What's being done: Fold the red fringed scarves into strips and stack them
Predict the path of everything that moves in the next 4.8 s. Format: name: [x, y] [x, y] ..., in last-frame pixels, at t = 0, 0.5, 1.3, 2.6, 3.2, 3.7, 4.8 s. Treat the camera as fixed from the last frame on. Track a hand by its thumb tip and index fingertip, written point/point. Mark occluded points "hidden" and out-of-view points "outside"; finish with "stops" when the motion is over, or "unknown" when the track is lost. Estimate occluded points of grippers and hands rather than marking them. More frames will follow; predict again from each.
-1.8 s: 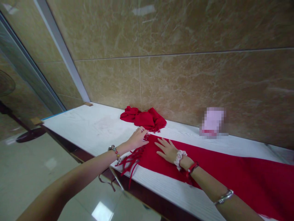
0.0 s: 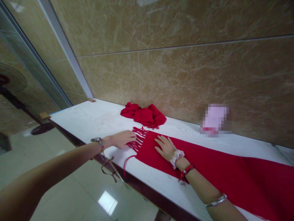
long red fringed scarf: [218, 172] [217, 171] [217, 172] [219, 172] [223, 175] [227, 178] [229, 183]
left hand: [129, 145]/[134, 145] [133, 155]/[137, 155] [131, 135]/[132, 135] [140, 133]/[144, 129] [147, 144]/[153, 138] [141, 139]/[147, 135] [127, 135]/[130, 133]
right hand: [155, 147]/[154, 140] [155, 147]/[154, 140] [156, 147]/[154, 140] [155, 146]/[156, 137] [157, 146]/[159, 137] [160, 146]/[162, 138] [161, 146]/[162, 138]

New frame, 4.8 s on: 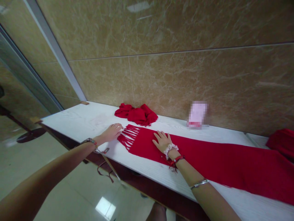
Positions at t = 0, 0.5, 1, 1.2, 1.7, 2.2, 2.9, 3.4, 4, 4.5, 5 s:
long red fringed scarf: [200, 158] [199, 157] [194, 153] [194, 153] [191, 151] [193, 152] [258, 157] [283, 180] [289, 178] outside [286, 179]
left hand: [121, 133]/[125, 131] [126, 137]/[133, 134] [158, 135]/[161, 132] [165, 136]/[166, 134] [172, 136]/[171, 136] [174, 133]/[176, 131] [237, 119]/[244, 116] [280, 157]/[280, 153] [235, 149]/[231, 145] [223, 151]/[223, 146] [221, 147]/[221, 142]
right hand: [153, 140]/[154, 134] [153, 141]/[154, 134] [168, 148]/[169, 138] [177, 163]/[175, 152] [179, 161]/[173, 157] [174, 158]/[172, 158] outside/[280, 159] outside outside unknown

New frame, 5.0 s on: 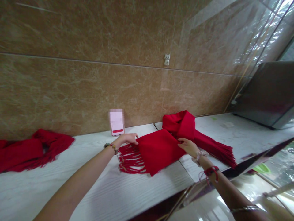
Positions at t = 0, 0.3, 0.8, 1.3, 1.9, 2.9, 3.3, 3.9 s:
long red fringed scarf: [157, 152] [156, 152] [155, 150] [156, 151] [157, 151] [146, 157] [77, 180] [74, 175]
left hand: [137, 145]/[139, 139] [137, 143]/[138, 136] [138, 138]/[139, 133] [138, 142]/[141, 136] [146, 149]/[147, 140] [147, 146]/[148, 139] [90, 160]/[100, 151] [105, 156]/[114, 158]
right hand: [178, 144]/[177, 141] [171, 151]/[165, 143] [167, 155]/[160, 154] [167, 161]/[160, 157] [151, 168]/[146, 166] [162, 153]/[162, 145] [106, 174]/[111, 161] [121, 156]/[122, 147]

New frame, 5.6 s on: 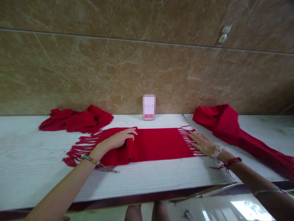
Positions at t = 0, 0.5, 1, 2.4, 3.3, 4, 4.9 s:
long red fringed scarf: [136, 146] [135, 147] [118, 143] [115, 146] [119, 147] [120, 151] [123, 152]
left hand: [128, 138]/[132, 144] [128, 142]/[134, 146] [68, 131]/[73, 136] [135, 137]/[134, 130] [102, 130]/[105, 130] unknown
right hand: [193, 144]/[187, 136] [158, 146]/[155, 137] [164, 147]/[160, 138] [179, 135]/[177, 129] [171, 131]/[170, 131] [189, 157]/[183, 157] [183, 156]/[174, 155]

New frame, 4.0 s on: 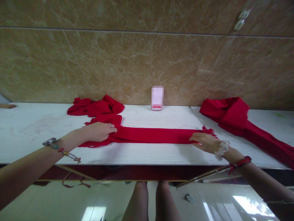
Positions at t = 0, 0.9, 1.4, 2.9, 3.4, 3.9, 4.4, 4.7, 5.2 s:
right hand: [192, 142]/[187, 143] [187, 141]/[178, 141] [171, 137]/[167, 129] [188, 129]/[187, 127] [202, 131]/[200, 128] [214, 134]/[213, 133] [208, 135]/[208, 135] [190, 131]/[188, 125] [190, 132]/[187, 126]

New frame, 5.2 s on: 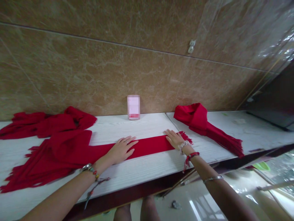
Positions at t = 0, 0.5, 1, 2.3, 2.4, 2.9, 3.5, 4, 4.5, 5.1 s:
long red fringed scarf: [101, 152] [101, 152] [101, 152] [101, 152] [101, 152] [101, 152] [101, 152] [93, 152] [101, 151] [106, 152]
left hand: [133, 150]/[138, 143] [129, 151]/[133, 144] [115, 156]/[120, 146] [112, 155]/[116, 145] [111, 155]/[115, 145] [111, 155]/[115, 145] [111, 155]/[115, 145] [55, 148]/[54, 134] [23, 168]/[37, 155] [9, 163]/[5, 150]
right hand: [168, 138]/[164, 133] [147, 145]/[144, 138] [139, 144]/[137, 135] [130, 145]/[128, 139] [132, 144]/[129, 138] [129, 147]/[126, 141] [131, 146]/[128, 140] [141, 141]/[138, 136] [144, 140]/[142, 134] [144, 141]/[141, 135]

